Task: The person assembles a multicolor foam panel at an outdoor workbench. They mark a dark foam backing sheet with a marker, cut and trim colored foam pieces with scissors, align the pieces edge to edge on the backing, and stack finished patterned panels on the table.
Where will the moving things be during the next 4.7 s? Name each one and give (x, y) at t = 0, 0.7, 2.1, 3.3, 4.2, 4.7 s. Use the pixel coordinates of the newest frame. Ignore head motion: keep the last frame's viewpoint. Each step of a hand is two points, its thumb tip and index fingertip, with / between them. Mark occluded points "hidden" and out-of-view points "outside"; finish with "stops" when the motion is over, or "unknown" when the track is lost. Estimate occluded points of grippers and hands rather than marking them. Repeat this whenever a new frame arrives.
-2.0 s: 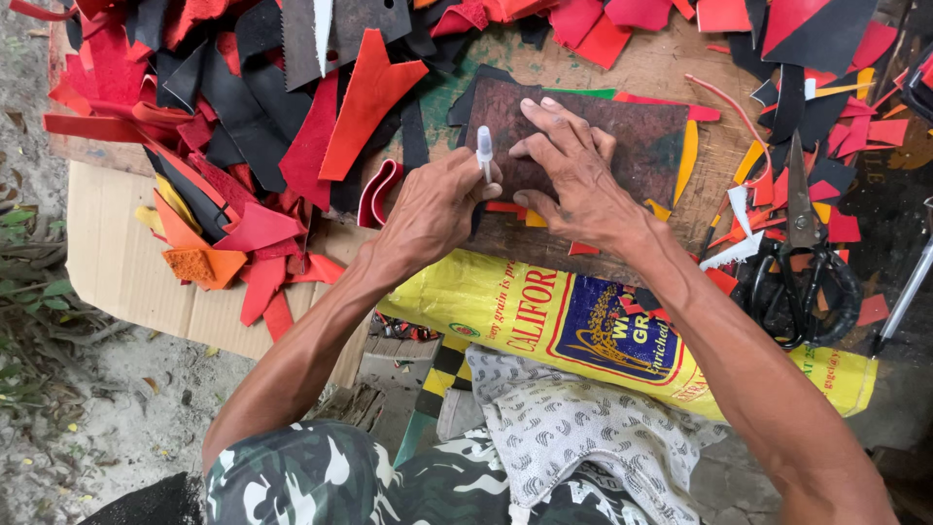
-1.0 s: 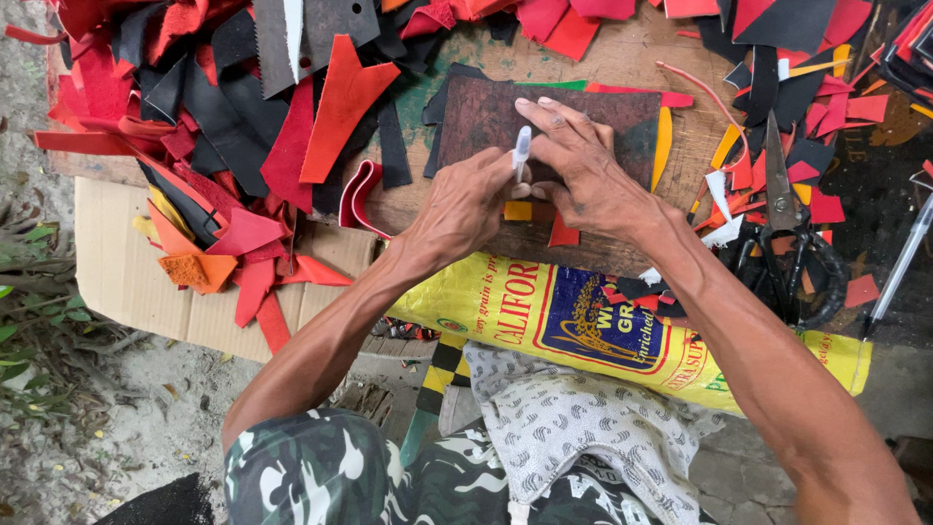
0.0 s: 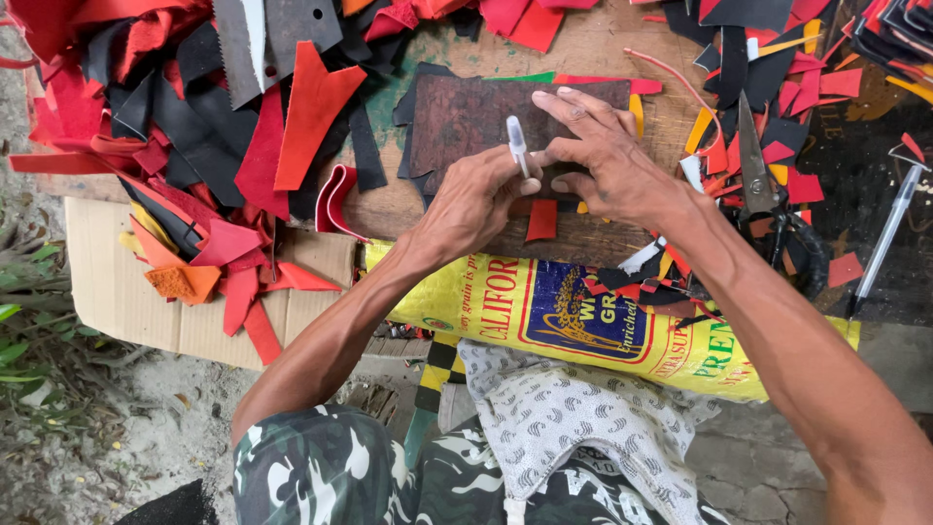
white marker pen: (518, 144) (562, 165) (570, 166) (610, 172) (594, 151) (606, 172)
left hand: (532, 188)/(547, 159) (549, 199)/(565, 176) (557, 201)/(586, 183) (588, 206)/(612, 179) (579, 187)/(612, 156) (591, 193)/(622, 176)
right hand: (564, 188)/(545, 168) (576, 189)/(564, 168) (592, 189)/(571, 166) (595, 186)/(560, 158) (595, 180)/(565, 117) (590, 189)/(568, 118)

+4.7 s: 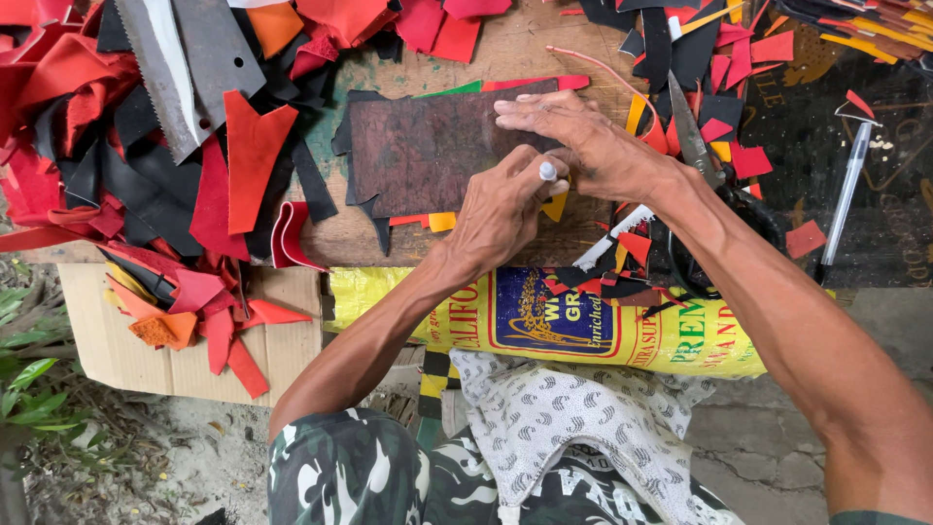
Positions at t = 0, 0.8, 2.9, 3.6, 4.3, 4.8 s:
white marker pen: (550, 172) (371, 112) outside hidden hidden hidden
dark brown rectangular template sheet: (458, 149) (458, 149) outside outside stops
black-handled scissors: (707, 178) (707, 178) (706, 188) (780, 187) (530, 285) (537, 280)
green, brown, yellow, red and black patchwork panel: (345, 134) (345, 134) (345, 134) (345, 134) (433, 154) (418, 167)
left hand: (540, 194)/(564, 175) (404, 152)/(410, 136) outside (345, 124)/(328, 82) (408, 138)/(408, 71) (396, 113)/(388, 103)
right hand: (541, 188)/(504, 123) (551, 164)/(504, 132) (688, 260)/(715, 223) (755, 253)/(803, 207) (510, 318)/(537, 348) (521, 310)/(550, 332)

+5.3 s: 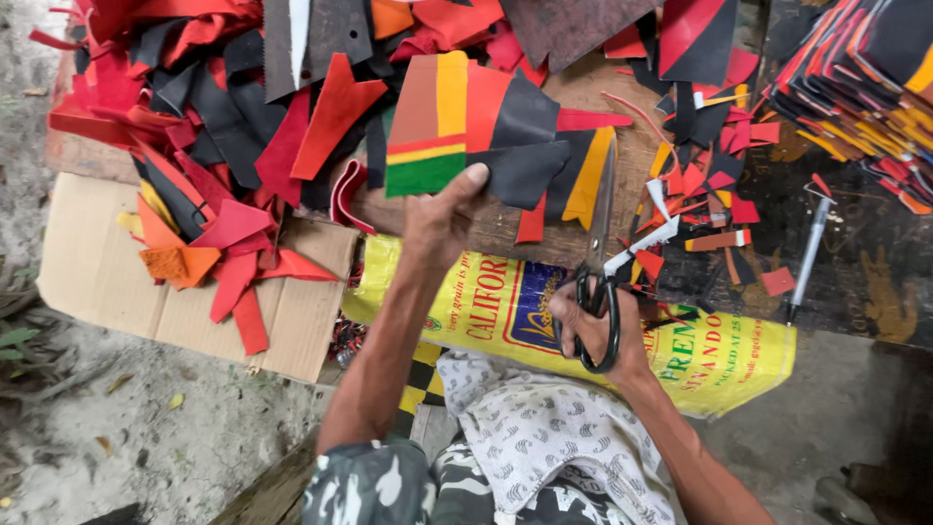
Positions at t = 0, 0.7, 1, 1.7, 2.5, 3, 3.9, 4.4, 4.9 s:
black-handled scissors: (596, 262) (641, 190) (643, 254) (634, 275) (632, 277) (628, 277) (638, 270) (639, 270) (639, 279)
green, brown, yellow, red and black patchwork panel: (469, 131) (529, 147) (523, 127) (567, 137) (567, 138) (562, 139) (567, 145) (574, 155) (583, 165)
left hand: (476, 171)/(465, 140) (554, 209)/(536, 179) (559, 171)/(533, 149) (611, 195)/(586, 169) (612, 197)/(592, 178) (595, 199)/(583, 179) (594, 203)/(588, 215) (593, 216)/(575, 230) (595, 217)/(592, 206)
right hand: (555, 300)/(560, 307) (591, 227)/(602, 242) (593, 293)/(599, 290) (599, 304)/(599, 306) (606, 310)/(603, 323) (596, 306)/(602, 336) (601, 297)/(599, 306) (610, 293)/(605, 311) (606, 296)/(601, 323)

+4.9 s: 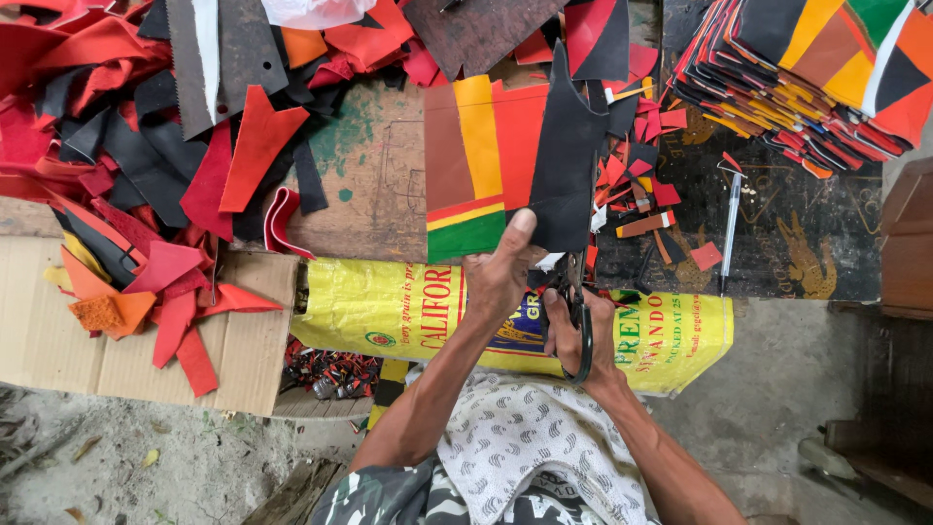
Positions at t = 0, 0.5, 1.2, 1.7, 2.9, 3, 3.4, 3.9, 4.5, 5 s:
black-handled scissors: (577, 270) (584, 262) (585, 262) (609, 278) (630, 221) (619, 254) (583, 280) (568, 282) (566, 256) (568, 255)
green, brown, yellow, red and black patchwork panel: (509, 168) (515, 180) (522, 184) (546, 211) (515, 148) (498, 138) (491, 134) (483, 132) (497, 141) (501, 144)
left hand: (525, 216)/(521, 206) (530, 222)/(523, 226) (532, 222)/(529, 221) (557, 247)/(556, 245) (525, 191)/(506, 161) (513, 181)/(484, 152) (512, 168)/(478, 138) (511, 166)/(476, 139) (528, 180)/(514, 164) (532, 184)/(515, 165)
right hand: (548, 291)/(549, 317) (559, 276)/(557, 287) (558, 281)/(555, 304) (573, 292)/(565, 310) (566, 262)/(573, 261) (569, 287)/(570, 288) (547, 334)/(547, 311) (535, 333)/(545, 315) (522, 299)/(538, 280) (537, 281)/(545, 291)

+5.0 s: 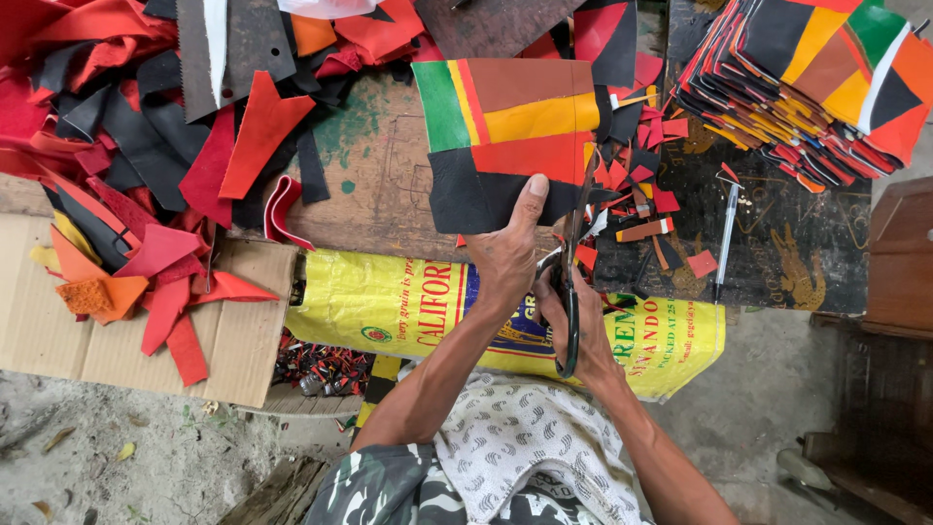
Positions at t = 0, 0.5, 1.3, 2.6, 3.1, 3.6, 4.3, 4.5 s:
black-handled scissors: (569, 257) (573, 260) (569, 268) (580, 271) (581, 279) (589, 283) (610, 294) (633, 271)
green, brown, yellow, red and black patchwork panel: (509, 143) (513, 145) (496, 160) (524, 193) (522, 213) (527, 232) (550, 257) (535, 261)
left hand: (538, 184)/(521, 165) (541, 183)/(529, 166) (454, 161)/(470, 132) (507, 201)/(515, 170) (505, 209)/(516, 182) (513, 228)/(524, 204) (540, 255)/(554, 227) (522, 267)/(543, 232)
right hand: (538, 281)/(544, 292) (549, 289)/(546, 302) (544, 293)/(559, 318) (554, 294)/(556, 320) (552, 294)/(553, 309) (558, 306)/(560, 318) (575, 318)/(563, 334) (601, 290)/(583, 309)

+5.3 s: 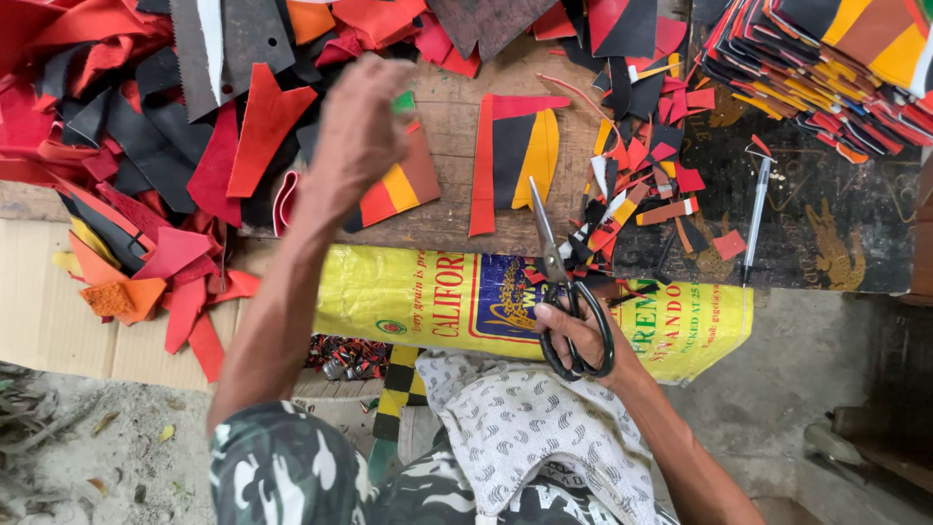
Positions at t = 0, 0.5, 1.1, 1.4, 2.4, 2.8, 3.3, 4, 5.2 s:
black-handled scissors: (555, 273) (546, 278) (598, 278) (607, 282) (618, 265) (621, 265) (615, 281) (554, 283) (593, 257)
green, brown, yellow, red and black patchwork panel: (388, 175) (372, 160) stops
long red-orange strip: (483, 166) (486, 162) (511, 146) (552, 144) (607, 192) (590, 193) (442, 132) (433, 130) (433, 130)
black, yellow and pink patchwork piece: (525, 150) (525, 150) (525, 150) (525, 150) (525, 150) (525, 150) (525, 150) (539, 144) (564, 130)
left hand: (396, 114)/(408, 70) (494, 170)/(471, 151) (522, 141)/(526, 137) (564, 143)/(564, 140) (622, 193)/(617, 195) (626, 198)/(621, 199) (446, 166)/(419, 117) (514, 170)/(490, 118) (583, 144)/(563, 124)
right hand: (542, 309)/(545, 329) (533, 314)/(541, 331) (568, 323)/(558, 318) (578, 320)/(577, 314) (593, 294)/(586, 305) (590, 296)/(582, 319) (589, 305)/(595, 339) (541, 318)/(560, 337) (549, 299)/(563, 281)

